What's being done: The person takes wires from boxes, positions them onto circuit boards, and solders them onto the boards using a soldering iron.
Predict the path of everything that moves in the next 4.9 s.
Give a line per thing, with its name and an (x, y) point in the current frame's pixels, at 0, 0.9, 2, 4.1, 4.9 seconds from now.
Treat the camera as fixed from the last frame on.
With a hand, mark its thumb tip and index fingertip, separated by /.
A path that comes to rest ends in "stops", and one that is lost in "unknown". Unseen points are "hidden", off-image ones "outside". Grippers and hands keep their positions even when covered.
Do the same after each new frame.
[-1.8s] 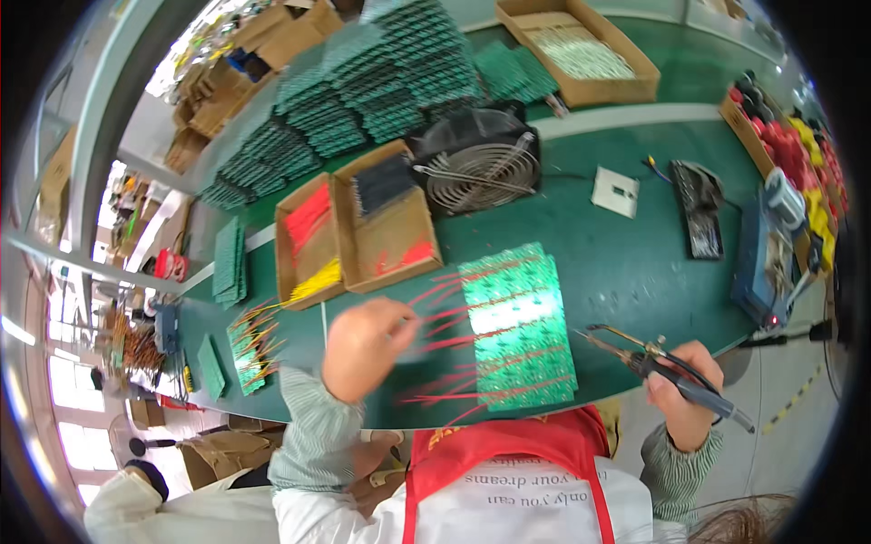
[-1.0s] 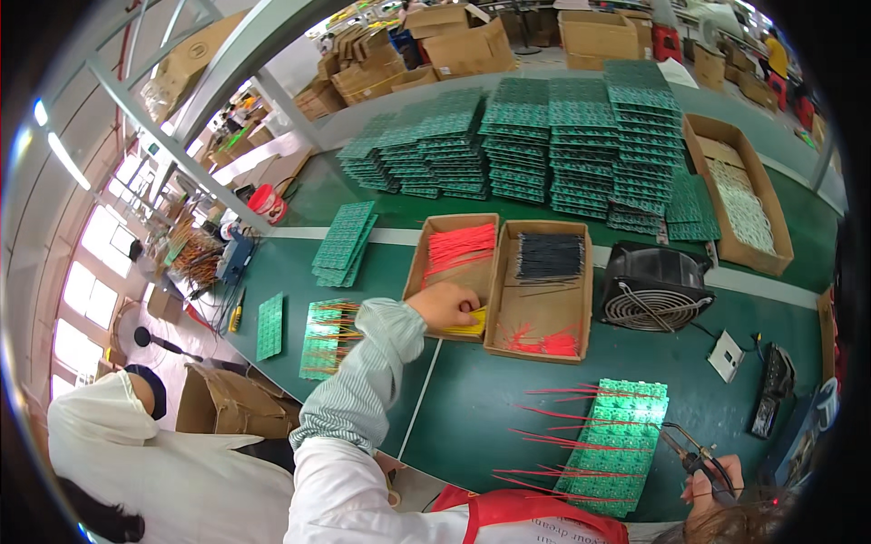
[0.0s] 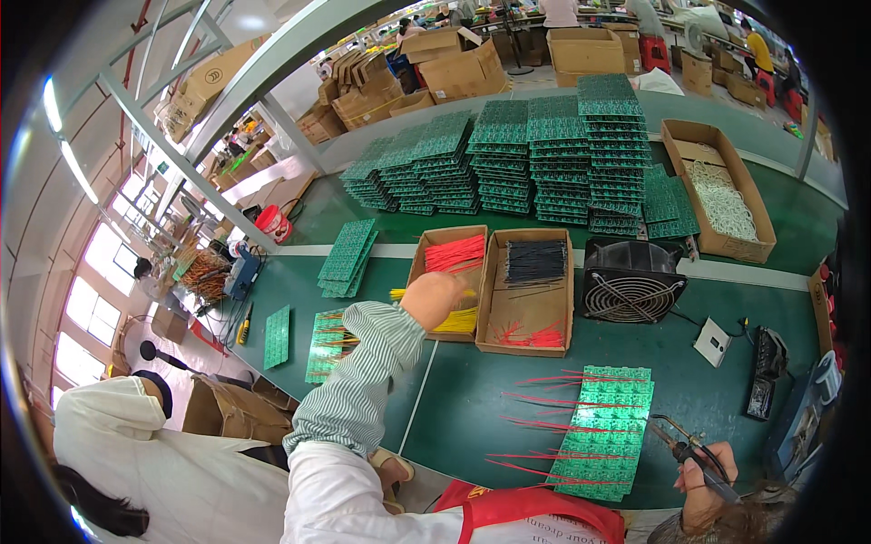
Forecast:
grey soldering iron: (700, 465) (693, 470) (670, 429) (688, 430) (699, 435)
bunch of yellow wires: (435, 295) (541, 373) (570, 374) (588, 375) (608, 374)
left hand: (460, 298)/(459, 291) (559, 380)/(552, 373) (579, 385)/(578, 375) (596, 385)/(594, 377) (613, 386)/(608, 376)
right hand: (694, 457)/(700, 455) (669, 457)/(680, 445) (644, 417)/(652, 413) (663, 420)/(672, 413) (677, 425)/(685, 419)

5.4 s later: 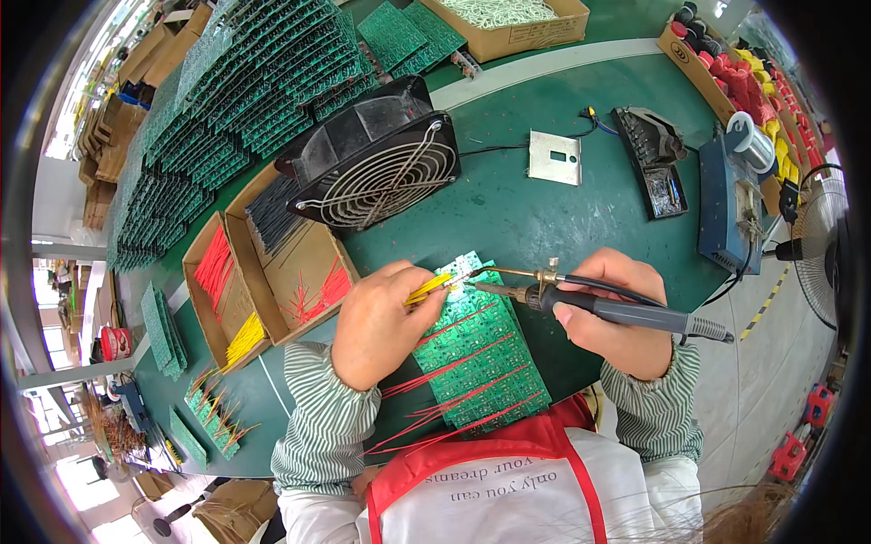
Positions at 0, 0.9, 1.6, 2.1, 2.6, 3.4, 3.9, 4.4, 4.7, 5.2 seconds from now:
grey soldering iron: (606, 309) (620, 300) (622, 347) (568, 370) (564, 366) (592, 362) (596, 357) (585, 334) (607, 361) (621, 356)
bunch of yellow wires: (425, 288) (449, 273) (333, 309) (400, 346) (403, 344) (420, 337) (430, 329) (411, 322) (399, 317) (434, 322)
left hand: (438, 298)/(426, 288) (465, 282)/(451, 277) (359, 315)/(348, 309) (415, 351)/(405, 344) (415, 353)/(406, 347) (433, 344)/(424, 333) (440, 337)/(428, 327) (354, 317)/(334, 282) (420, 327)/(413, 312) (451, 329)/(438, 321)
right hand: (562, 314)/(572, 294) (577, 306)/(585, 288) (581, 350)/(592, 330) (523, 374)/(536, 356) (519, 370)/(533, 352) (549, 365)/(560, 349) (552, 359)/(563, 343) (550, 368)/(551, 340) (575, 383)/(578, 356) (578, 359)/(592, 343)

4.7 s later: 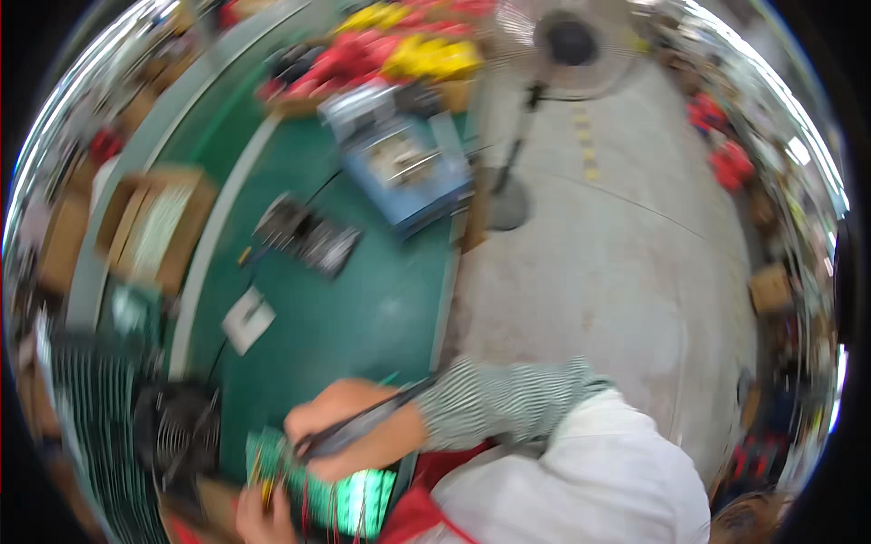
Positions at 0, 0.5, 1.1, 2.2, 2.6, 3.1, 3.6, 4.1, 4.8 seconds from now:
grey soldering iron: (348, 431) (356, 419) (348, 420) (359, 399) (363, 399) (361, 396) (363, 398) (372, 428) (381, 464)
bunch of yellow wires: (267, 490) (283, 478) (288, 473) (286, 459) (285, 461) (286, 458) hidden hidden (310, 523)
left hand: (282, 486)/(273, 481) (294, 475)/(285, 475) (299, 472)/(288, 472) (297, 455)/(289, 455) (296, 454)/(289, 455) (296, 453)/(289, 455) (255, 528)/(251, 528) (266, 501)/(267, 505) (322, 514)/(314, 514)
right hand: (327, 468)/(320, 448) (336, 444)/(334, 427) (330, 443)/(328, 426) (338, 424)/(337, 407) (340, 423)/(339, 405) (338, 419)/(337, 401) (338, 435)/(334, 419) (348, 462)/(340, 444) (362, 486)/(357, 471)

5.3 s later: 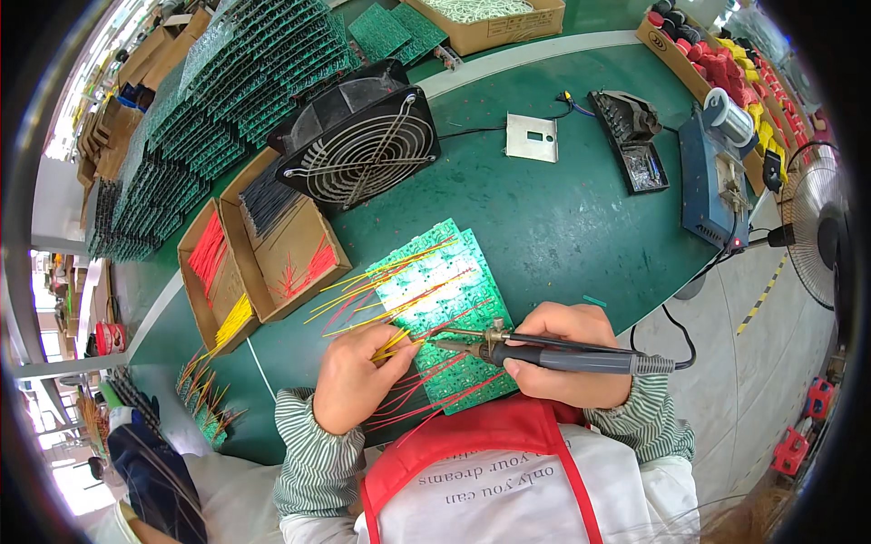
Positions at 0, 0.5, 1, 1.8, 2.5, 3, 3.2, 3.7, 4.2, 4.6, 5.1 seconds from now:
grey soldering iron: (558, 359) (582, 362) (587, 353) (612, 345) (616, 341) (633, 337) (633, 334) (638, 338) (594, 399) (574, 390) (588, 391)
bunch of yellow wires: (389, 345) (325, 330) (420, 336) (416, 325) (442, 323) (460, 315) (463, 307) (462, 310) (415, 382) (407, 381) (399, 378)
left hand: (413, 350)/(401, 345) (338, 332)/(327, 328) (434, 341)/(422, 334) (413, 321)/(403, 315) (452, 329)/(444, 322) (466, 321)/(459, 310) (476, 316)/(465, 306) (473, 318)/(463, 309) (423, 386)/(417, 379) (424, 381)/(416, 378) (404, 376)/(399, 369)
right hand: (513, 366)/(526, 349) (536, 365)/(549, 347) (541, 355)/(556, 339) (567, 347)/(577, 332) (572, 340)/(583, 325) (593, 340)/(601, 320) (593, 335)/(600, 317) (597, 337)/(608, 319) (551, 402)/(564, 387) (531, 398)/(543, 383) (543, 396)/(556, 381)

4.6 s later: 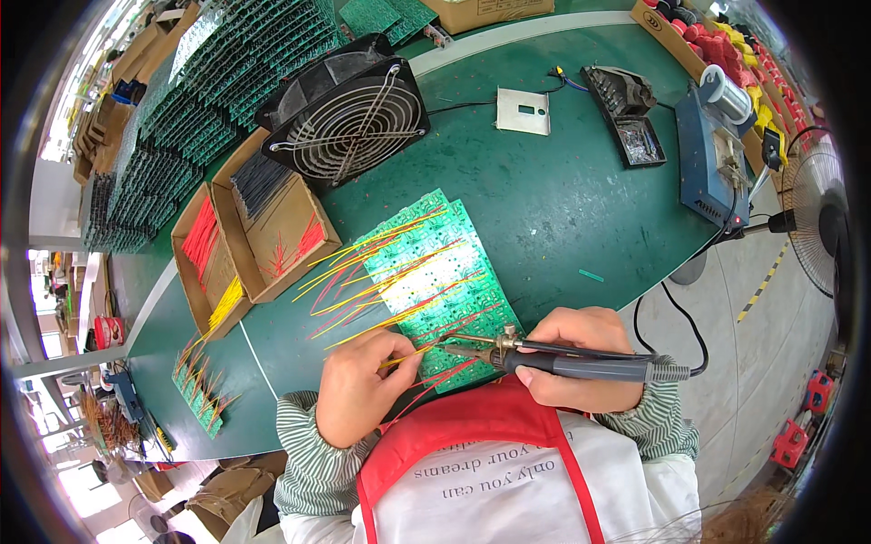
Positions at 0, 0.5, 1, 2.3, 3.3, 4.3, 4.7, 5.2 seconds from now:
grey soldering iron: (570, 366) (585, 366) (598, 359) (624, 350) (615, 276) (629, 311) (637, 337) (645, 344)
bunch of yellow wires: (397, 359) (389, 355) (429, 345) (457, 333) hidden hidden hidden hidden
bunch of yellow wires: hidden hidden hidden hidden (257, 277) (233, 258) (407, 330) (467, 314)
left hand: (415, 359)/(406, 356) (394, 353)/(389, 346) (440, 346)/(433, 342) (465, 340)/(459, 334) (256, 273)/(252, 264) (235, 269)/(235, 260) (409, 334)/(404, 325) (483, 318)/(471, 310)
right hand: (525, 374)/(537, 358) (538, 372)/(551, 355) (555, 363)/(568, 346) (582, 351)/(594, 333) (603, 274)/(610, 263) (597, 308)/(606, 292) (595, 341)/(609, 314) (602, 343)/(615, 327)

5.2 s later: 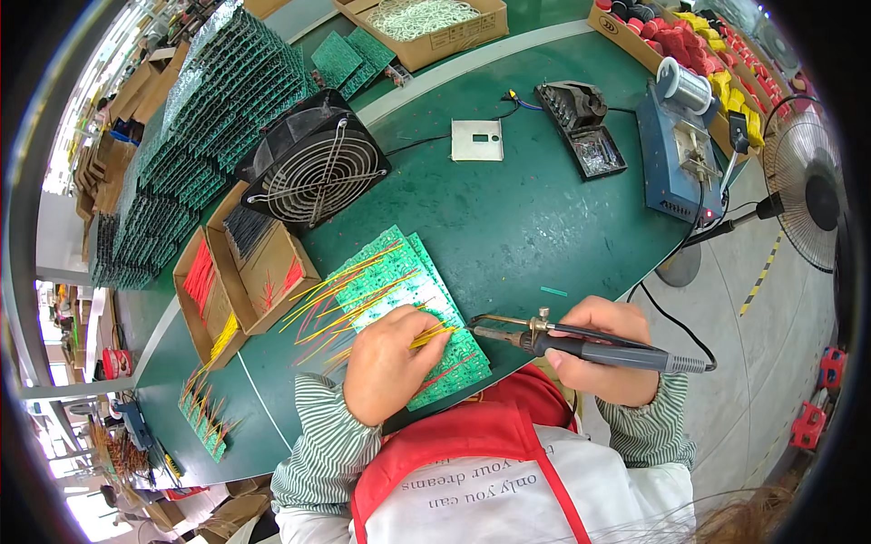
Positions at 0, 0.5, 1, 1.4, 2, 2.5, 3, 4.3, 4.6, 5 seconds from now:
grey soldering iron: (599, 352) (598, 350) (607, 375) (564, 407) (540, 409) (547, 407) (568, 400) (587, 386) (595, 386) (612, 382)
bunch of yellow wires: (429, 336) (395, 357) (364, 376) (400, 406) (389, 398) (388, 399) (410, 389) (435, 374) stops
right hand: (553, 355)/(565, 339) (552, 354)/(564, 338) (563, 378)/(574, 360) (521, 414)/(533, 396) (498, 418)/(507, 400) (503, 415)/(515, 398) (524, 406)/(536, 390) (546, 393)/(558, 377) (554, 391)/(566, 374) (573, 386)/(582, 370)

